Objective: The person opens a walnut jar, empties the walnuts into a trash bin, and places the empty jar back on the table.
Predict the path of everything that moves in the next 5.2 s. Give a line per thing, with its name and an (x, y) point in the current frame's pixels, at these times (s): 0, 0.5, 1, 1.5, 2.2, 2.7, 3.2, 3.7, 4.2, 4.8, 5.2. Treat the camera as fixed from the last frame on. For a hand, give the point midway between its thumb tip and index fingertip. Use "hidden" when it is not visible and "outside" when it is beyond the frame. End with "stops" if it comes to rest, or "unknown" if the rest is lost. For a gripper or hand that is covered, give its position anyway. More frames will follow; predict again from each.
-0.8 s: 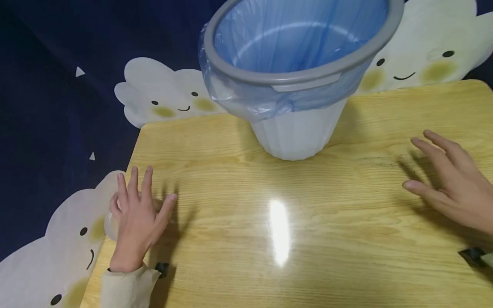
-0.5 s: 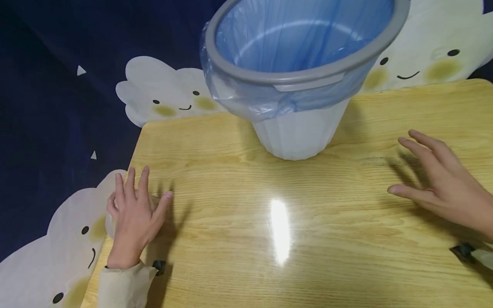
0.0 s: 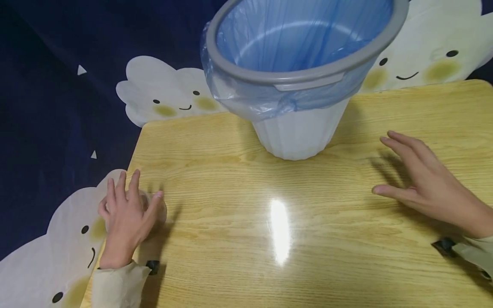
clear plastic walnut jar with lid: (145, 213) (146, 213) (146, 213) (145, 212) (152, 208) (166, 200) (179, 196) (192, 191) (206, 188) (225, 186) (240, 187)
left hand: (151, 182) (144, 187) (144, 191) (145, 190) (156, 187) (172, 181) (186, 178) (202, 177) (217, 175) (237, 175) (252, 177)
right hand: (380, 166) (357, 168) (334, 171) (315, 172) (295, 179) (291, 183) (289, 183) (288, 186) (288, 187) (288, 186) (283, 188)

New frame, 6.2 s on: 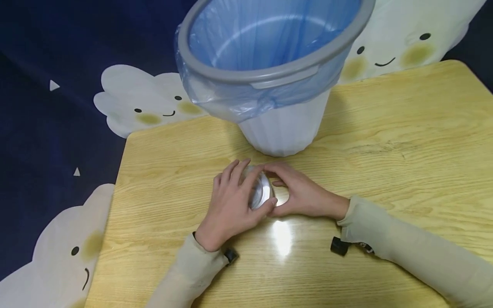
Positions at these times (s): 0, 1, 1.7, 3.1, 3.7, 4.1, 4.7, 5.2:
clear plastic walnut jar with lid: (256, 189) (274, 187) (285, 185) (303, 182) stops
left hand: (271, 183) (290, 181) (301, 180) (323, 179) (320, 180) stops
right hand: (265, 190) (275, 191) (286, 189) (305, 186) (306, 187) (304, 186) stops

